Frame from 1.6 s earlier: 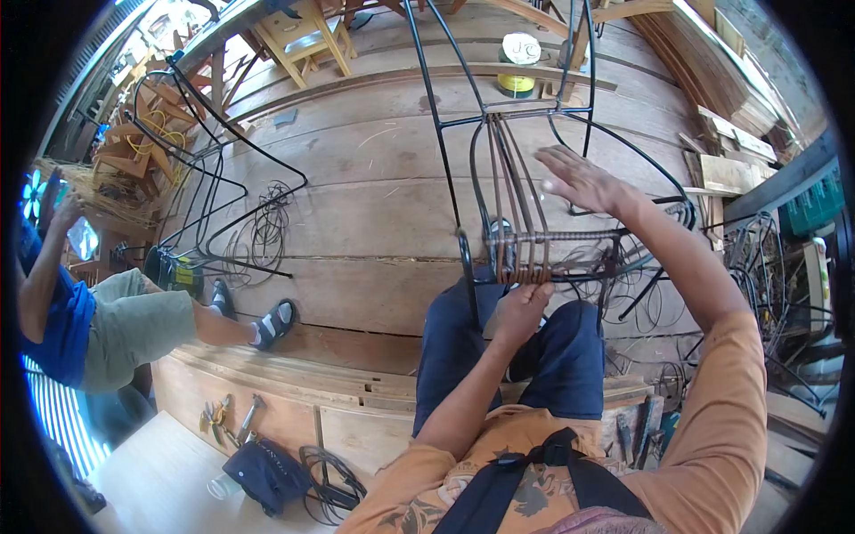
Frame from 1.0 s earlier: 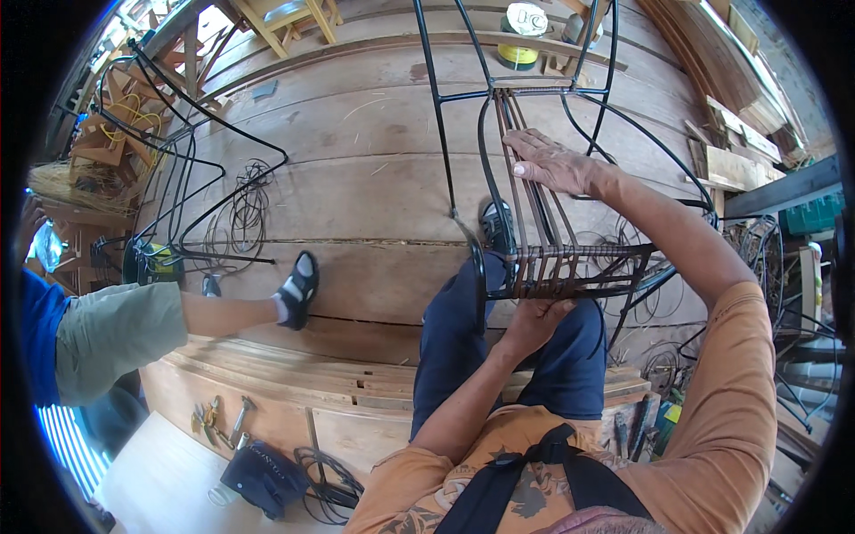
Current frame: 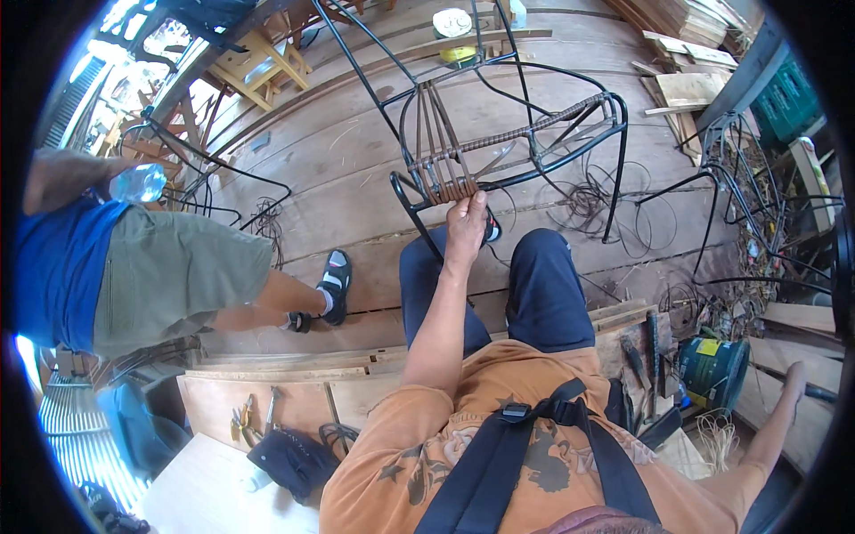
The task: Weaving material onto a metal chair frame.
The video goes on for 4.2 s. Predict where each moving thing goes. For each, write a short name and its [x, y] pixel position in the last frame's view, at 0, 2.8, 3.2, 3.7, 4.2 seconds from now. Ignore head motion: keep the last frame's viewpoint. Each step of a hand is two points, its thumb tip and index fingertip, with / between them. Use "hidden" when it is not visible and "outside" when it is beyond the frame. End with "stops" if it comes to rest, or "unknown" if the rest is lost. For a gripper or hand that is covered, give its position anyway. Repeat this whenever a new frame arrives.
long brown weaving strip: [514, 163] [533, 165] [518, 164] [529, 156] [548, 165]
right hand: [791, 335]/[792, 331] [774, 349]/[777, 344] [561, 145]/[565, 111] unknown

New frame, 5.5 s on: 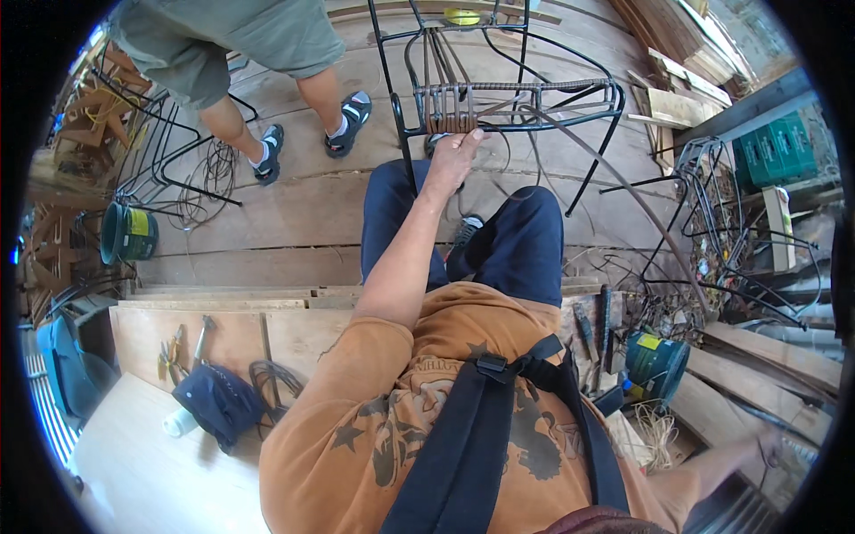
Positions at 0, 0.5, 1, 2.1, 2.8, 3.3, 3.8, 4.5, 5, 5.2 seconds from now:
black metal chair frame with partial weave: [488, 73] [492, 76] [475, 81] [487, 92] [486, 97] [491, 88] [488, 78] [505, 73] [494, 79] [496, 83]
long brown weaving strip: [628, 187] [535, 125] [498, 127] [489, 139] [499, 149] [494, 134] [484, 125] [509, 137] [501, 160] [491, 160]
left hand: [473, 136]/[482, 145] [481, 143]/[490, 151] [478, 142]/[484, 153] [458, 133]/[466, 129] [465, 143]/[471, 149] [461, 139]/[468, 144] [466, 136]/[473, 128] [475, 113]/[477, 115] [457, 113]/[471, 122] [459, 115]/[469, 124]
right hand: [755, 395]/[749, 398] [545, 152]/[568, 135] [746, 348]/[750, 339] [462, 163]/[461, 172] [485, 127]/[483, 134] [478, 207]/[474, 200] [484, 118]/[483, 125] [527, 129]/[509, 125] [499, 165]/[497, 185] [492, 165]/[490, 187]

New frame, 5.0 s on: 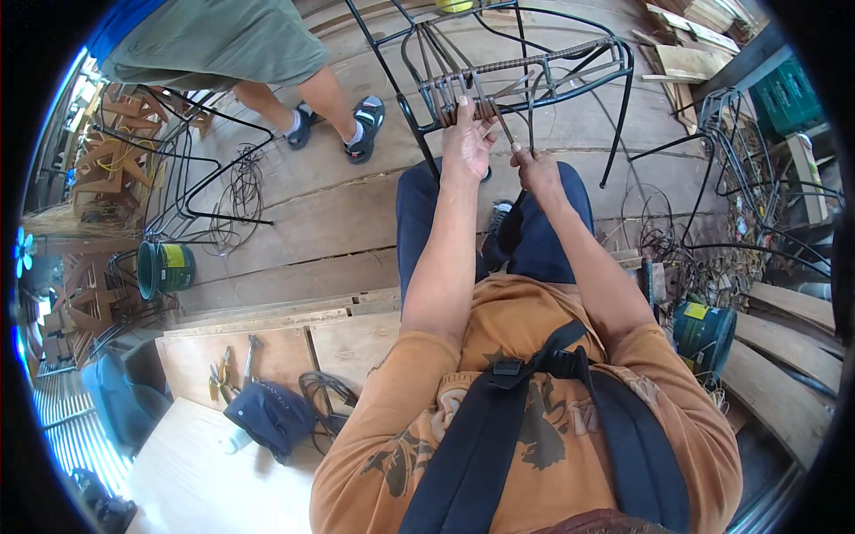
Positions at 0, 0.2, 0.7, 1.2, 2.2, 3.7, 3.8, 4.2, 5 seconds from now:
black metal chair frame with partial weave: [494, 56] [496, 60] [496, 68] [498, 55] [496, 51] [505, 46] [508, 46] [514, 50] [488, 26]
long brown weaving strip: [514, 140] [505, 141] [515, 137] [561, 135] [508, 116] [585, 159] [571, 151] [542, 111] [497, 91]
left hand: [462, 97]/[477, 104] [463, 98]/[476, 107] [471, 115]/[488, 126] [473, 111]/[486, 115] [474, 114]/[487, 107] [494, 107]/[499, 90] [496, 109]/[503, 94] [496, 111]/[512, 107] [476, 73]/[485, 67]
right hand: [513, 145]/[514, 167] [505, 146]/[506, 170] [498, 141]/[495, 141] [556, 173]/[553, 176] [497, 101]/[498, 110] [682, 236]/[673, 218] [672, 212]/[667, 195] [609, 110]/[604, 84] [497, 114]/[477, 116]

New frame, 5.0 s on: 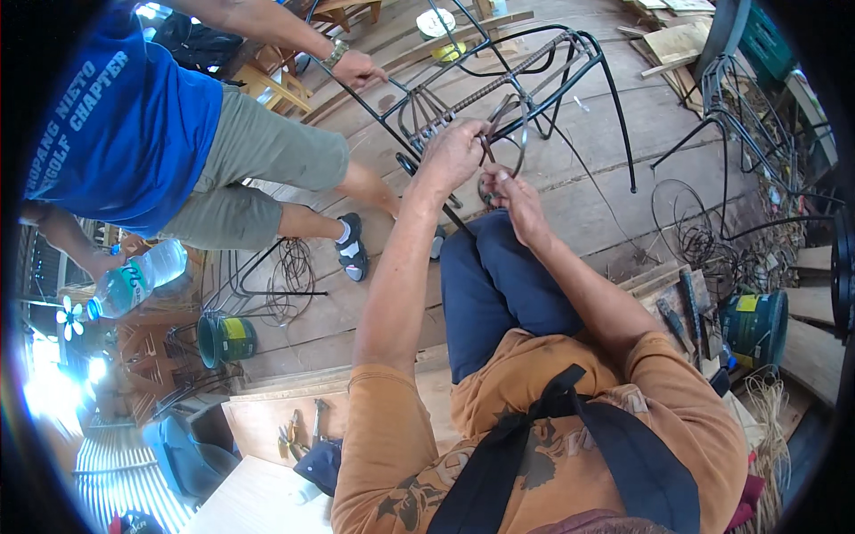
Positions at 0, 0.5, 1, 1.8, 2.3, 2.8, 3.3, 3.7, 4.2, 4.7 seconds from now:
black metal chair frame with partial weave: [474, 87] [472, 87] [476, 87] [486, 86] [488, 84] [485, 85] [491, 91] [490, 88] [481, 96] [486, 102]
long brown weaving strip: [501, 150] [524, 128] [541, 126] [524, 126] [529, 151] [533, 150] [541, 120] [538, 136] [541, 139] [523, 161]
left hand: [477, 137]/[484, 128] [491, 144]/[493, 133] [496, 156]/[501, 144] [497, 154]/[500, 145] [504, 157]/[502, 138] [506, 143]/[499, 135] [504, 142]/[498, 134] [500, 141]/[491, 131] [500, 143]/[493, 134] [505, 176]/[513, 178]
right hand: [506, 173]/[489, 177] [487, 208]/[472, 213] [542, 164]/[550, 128] [535, 146]/[530, 125] [522, 188]/[517, 173] [538, 163]/[532, 161] [540, 119]/[544, 115] [530, 157]/[524, 136] [509, 156]/[501, 156] [517, 170]/[521, 191]

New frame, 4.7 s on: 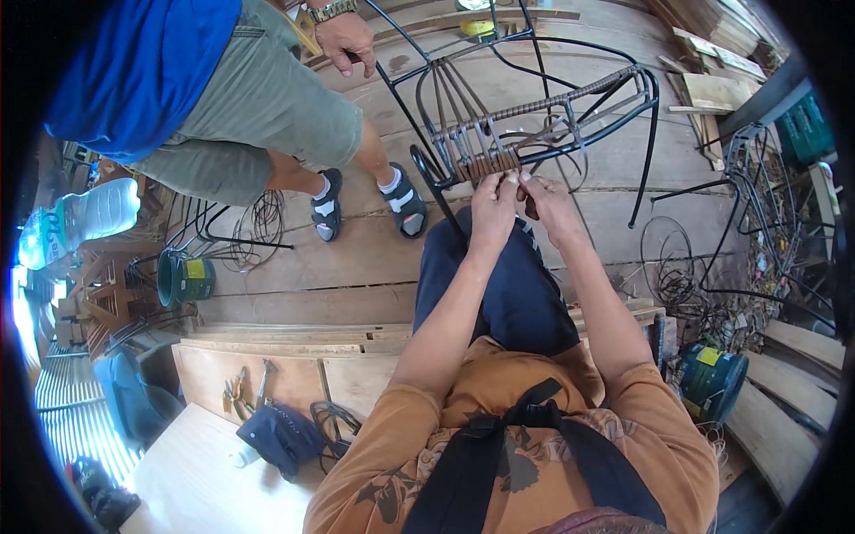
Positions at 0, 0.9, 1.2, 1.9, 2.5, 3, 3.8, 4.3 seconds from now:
black metal chair frame with partial weave: [514, 93] [514, 93] [504, 59] [500, 73] [513, 73] stops
long brown weaving strip: [534, 167] [516, 134] [512, 156] [514, 158] [527, 197] [519, 153] [525, 166] [561, 170]
left hand: [511, 178]/[519, 182] [501, 129]/[508, 130] [468, 111]/[493, 111] [474, 113]/[490, 118] [525, 148]/[529, 150] [524, 153]/[526, 163] [543, 181]/[541, 190] [532, 188]/[525, 182]
right hand: [526, 174]/[523, 197] [510, 151]/[510, 145] [519, 179]/[509, 182] [523, 157]/[515, 171] [536, 228]/[539, 227] [555, 198]/[551, 208] [557, 272]/[559, 265] [544, 260]/[545, 267]

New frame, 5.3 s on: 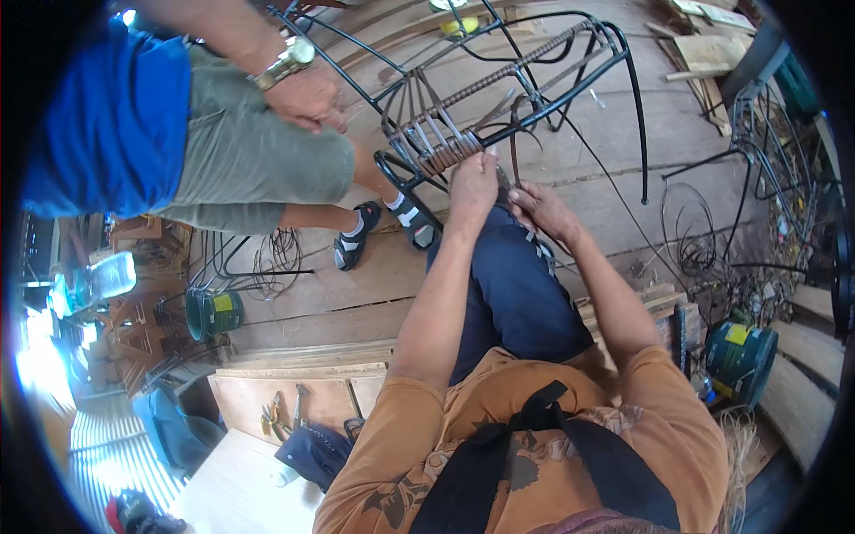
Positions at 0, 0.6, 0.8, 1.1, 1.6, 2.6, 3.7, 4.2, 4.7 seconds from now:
black metal chair frame with partial weave: [481, 80] [494, 87] [488, 94] [485, 101] [482, 105] [494, 88] [505, 72] [502, 62] [484, 70]
long brown weaving strip: [514, 167] [584, 208] [574, 201] [521, 187] [501, 211] [527, 144] [527, 175] [658, 125] [526, 177]
left hand: [498, 151]/[499, 160] [494, 163]/[484, 169] [494, 169]/[486, 177] [489, 178]/[489, 180] [497, 180]/[491, 183] [513, 190]/[507, 188] [528, 138]/[533, 142] [526, 124]/[523, 142] [508, 177]/[500, 185]
right hand: [519, 194]/[524, 209] [623, 250]/[629, 257] [608, 229]/[613, 233] [582, 216]/[589, 219] [584, 237]/[585, 238] [520, 147]/[513, 149] [536, 183]/[530, 197] unknown

